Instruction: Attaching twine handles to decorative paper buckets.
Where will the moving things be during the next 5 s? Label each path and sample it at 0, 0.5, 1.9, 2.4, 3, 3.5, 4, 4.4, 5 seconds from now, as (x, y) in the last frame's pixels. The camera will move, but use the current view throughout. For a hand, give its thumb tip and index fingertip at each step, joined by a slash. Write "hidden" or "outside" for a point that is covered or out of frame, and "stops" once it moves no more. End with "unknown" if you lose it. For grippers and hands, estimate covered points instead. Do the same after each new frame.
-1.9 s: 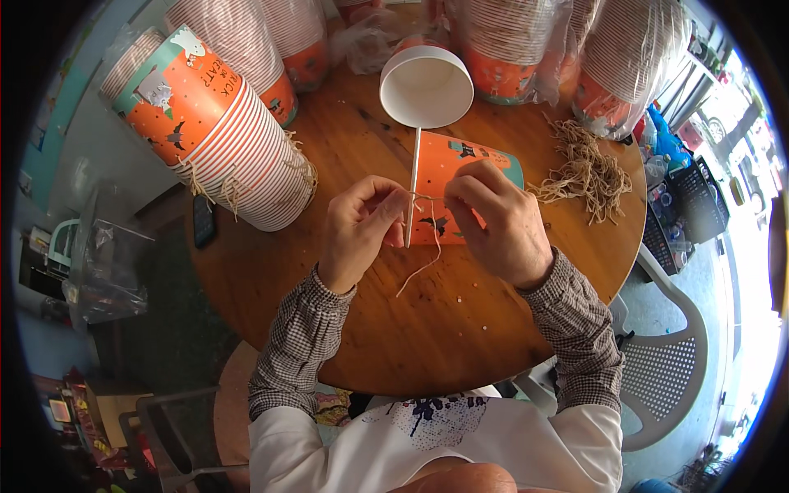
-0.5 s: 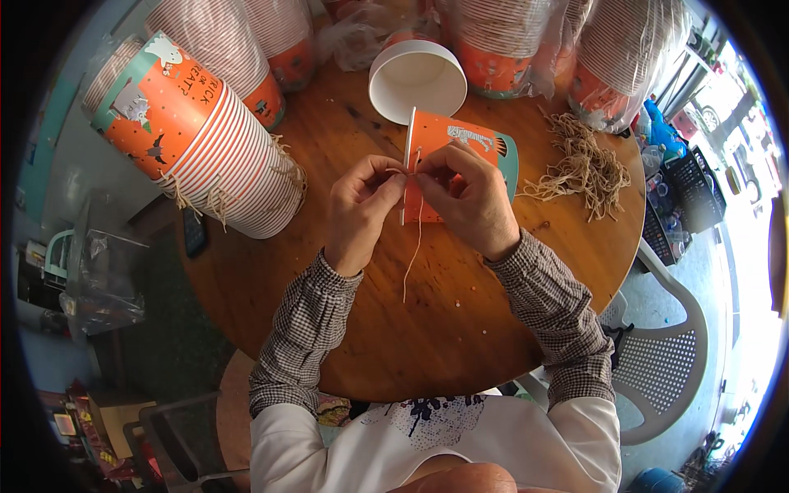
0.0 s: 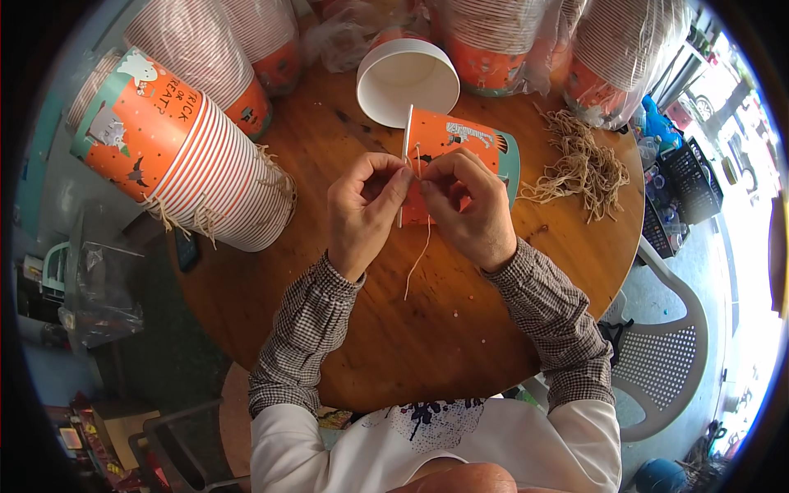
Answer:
orange Halloween paper bucket: (456, 158) (458, 158) (457, 161) (449, 159) (446, 155) (445, 146) (451, 147) (450, 156) (414, 259)
piece of tan twine: (428, 234) (427, 233) (422, 236) (428, 234) (422, 232) (422, 225) (433, 233) (447, 202) (504, 168)
left hand: (409, 171)/(406, 170) (412, 183)/(415, 172) (402, 176)/(415, 175) (416, 179)/(419, 179) (408, 176)/(407, 176) (394, 169)/(392, 170) (416, 189)/(428, 171) (410, 186)/(413, 178) (364, 198)/(361, 203)
right hand: (427, 189)/(432, 178) (430, 188)/(433, 176) (425, 188)/(432, 177) (438, 183)/(444, 182) (439, 193)/(442, 200) (440, 185)/(441, 192) (437, 186)/(436, 198) (472, 194)/(477, 178) (629, 140)/(629, 125)

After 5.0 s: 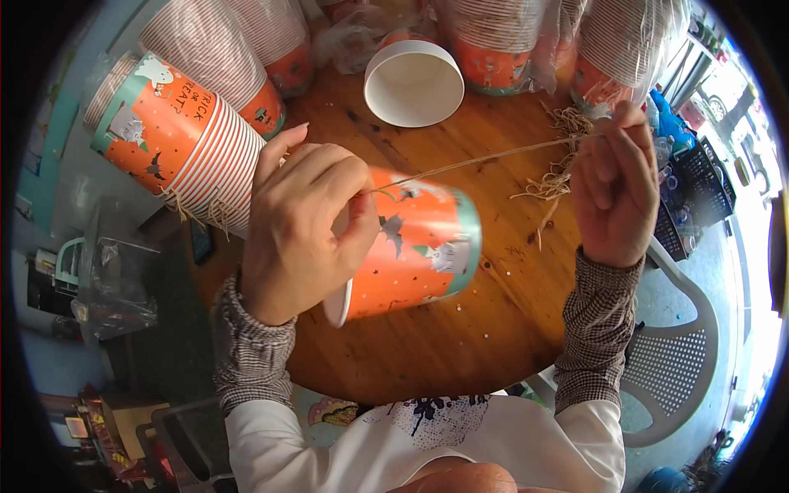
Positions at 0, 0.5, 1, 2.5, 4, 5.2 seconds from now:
orange Halloween paper bucket: (404, 244) (396, 278) (450, 290) (414, 174) stops
piece of tan twine: (491, 157) (523, 152) (514, 157) (504, 180) (474, 173) (459, 126)
left hand: (361, 189)/(357, 193) (447, 191)/(433, 198) (466, 218)/(476, 208) (484, 245)/(499, 254) (480, 218)/(456, 230) (385, 303)/(643, 326)
right hand: (621, 127)/(619, 111) (590, 113)/(591, 107) (589, 81)/(586, 66) (568, 184)/(560, 174) (486, 232)/(482, 230) (541, 129)/(537, 130)

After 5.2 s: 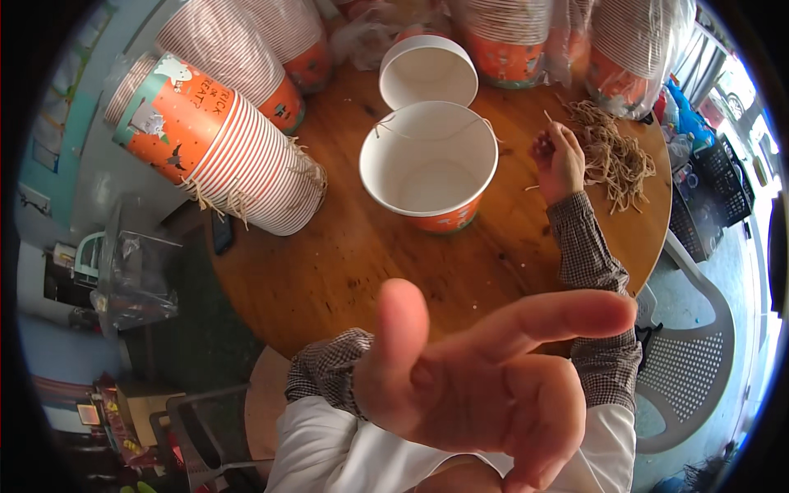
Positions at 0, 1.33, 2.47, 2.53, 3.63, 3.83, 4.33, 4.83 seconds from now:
orange Halloween paper bucket: (430, 165) (430, 165) (403, 160) (401, 160) (411, 165) (411, 165) (409, 163) (406, 159)
piece of tan twine: (475, 121) (463, 123) (455, 123) (443, 113) (450, 141) (451, 140) (451, 150) (446, 153)
left hand: (381, 272)/(643, 303) (456, 237)/(450, 192) (421, 192)/(422, 178) (421, 192)/(423, 178) (428, 198)/(434, 182) (427, 198)/(434, 181) (428, 205)/(431, 193) (431, 201)/(424, 195)
right hand: (556, 123)/(551, 124) (512, 150)/(508, 151) (483, 204)/(481, 199) (470, 217)/(472, 212) (427, 260)/(431, 255) (431, 257)/(430, 254) (440, 257)/(439, 249) (462, 196)/(460, 202)

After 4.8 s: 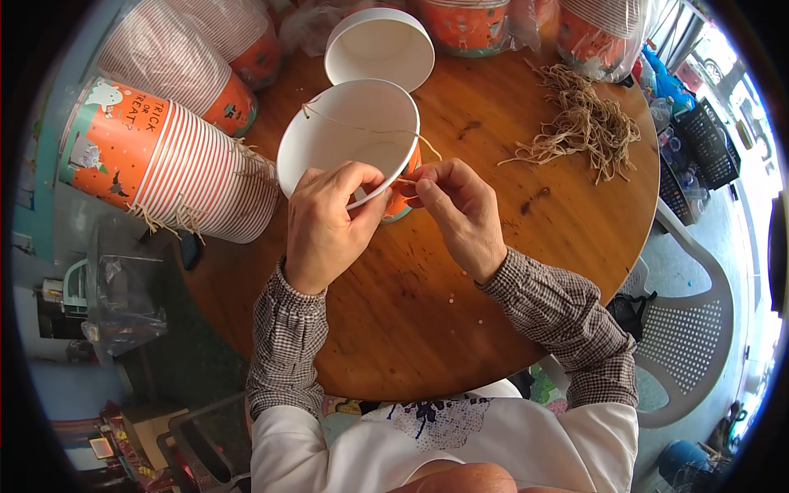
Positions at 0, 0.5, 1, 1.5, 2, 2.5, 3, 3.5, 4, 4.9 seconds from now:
orange Halloween paper bucket: (351, 145) (352, 146) (358, 147) (378, 140) (366, 143) (363, 143) (377, 145) (368, 143) (359, 152) (348, 151)
piece of tan twine: (399, 132) (400, 130) (404, 133) (414, 110) (381, 134) (382, 131) (381, 139) (358, 149) (363, 153) (362, 134)
left hand: (386, 189)/(376, 183) (388, 191)/(370, 184) (393, 198)/(398, 174) (384, 197)/(379, 187) (373, 166)/(368, 165) (381, 177)/(379, 171) (395, 190)/(396, 181) (388, 178)/(391, 176) (372, 178)/(369, 175) (349, 167)/(361, 166)
right hand: (422, 180)/(422, 186) (421, 177)/(421, 185) (409, 187)/(413, 186) (446, 150)/(446, 138) (392, 190)/(390, 176) (406, 169)/(399, 149) (412, 171)/(409, 163) (412, 181)/(410, 157) (430, 150)/(430, 148) (371, 163)/(367, 155)

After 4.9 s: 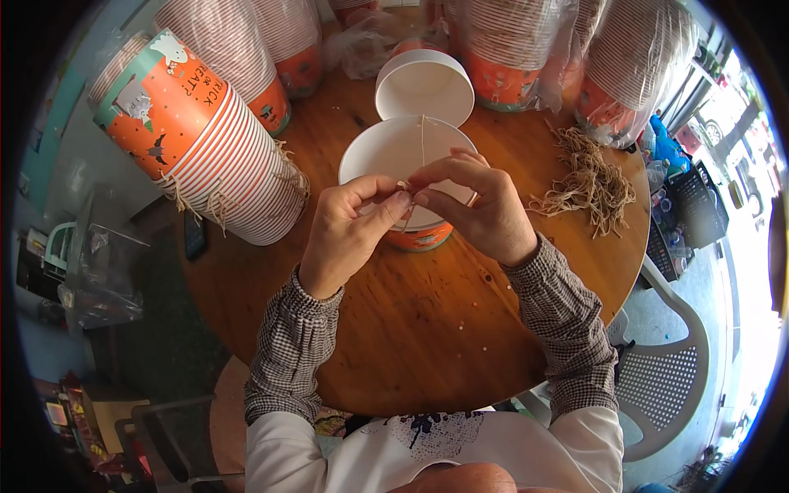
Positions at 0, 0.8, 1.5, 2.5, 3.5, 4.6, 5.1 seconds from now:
orange Halloween paper bucket: (411, 179) (413, 179) (414, 166) (412, 184) (413, 204) (379, 159) (102, 63)
piece of tan twine: (422, 166) (431, 160) (418, 156) (427, 172) (427, 189) (329, 188) (215, 182)
left hand: (406, 193)/(413, 194) (403, 192)/(402, 183) (393, 185)/(409, 186) (400, 219)/(394, 212) (420, 210)/(411, 212) (327, 173)/(322, 165) (95, 140)/(104, 137)
right hand: (426, 194)/(423, 185) (428, 197)/(428, 192) (416, 206)/(421, 190) (438, 180)/(439, 173) (453, 175)/(451, 165) (460, 217)/(444, 193) (466, 228)/(454, 207)

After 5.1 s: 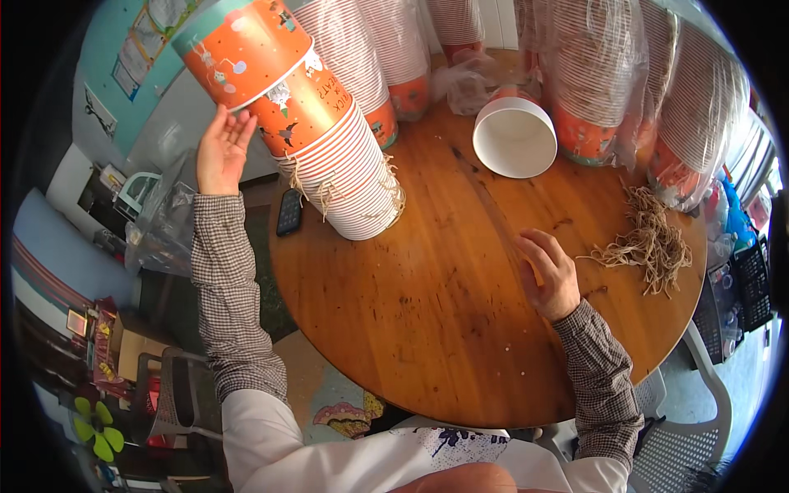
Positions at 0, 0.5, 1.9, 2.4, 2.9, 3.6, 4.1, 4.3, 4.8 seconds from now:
orange Halloween paper bucket: (244, 47) (296, 95) stops
orange Halloween paper bucket: (514, 133) (514, 133) (514, 134) (499, 152) (481, 172) (489, 167) stops
piece of tan twine: (332, 172) (256, 154) hidden hidden hidden hidden hidden hidden hidden
piece of tan twine: hidden hidden hidden hidden hidden (589, 229) (578, 236) (533, 233) (582, 239)
left hand: (227, 106)/(235, 108) (227, 125)/(227, 122) (481, 157)/(473, 152) (468, 170)/(460, 166) (443, 192)/(431, 180) (525, 233)/(524, 241) (520, 233)/(518, 246) (508, 223)/(507, 232) (511, 236)/(508, 243)
right hand: (531, 260)/(524, 238) (518, 269)/(510, 253) (549, 161)/(559, 158) (546, 171)/(548, 158) (626, 234)/(628, 230) (537, 231)/(533, 229) (524, 248)/(528, 236) (577, 232)/(580, 232) (536, 231)/(532, 227)

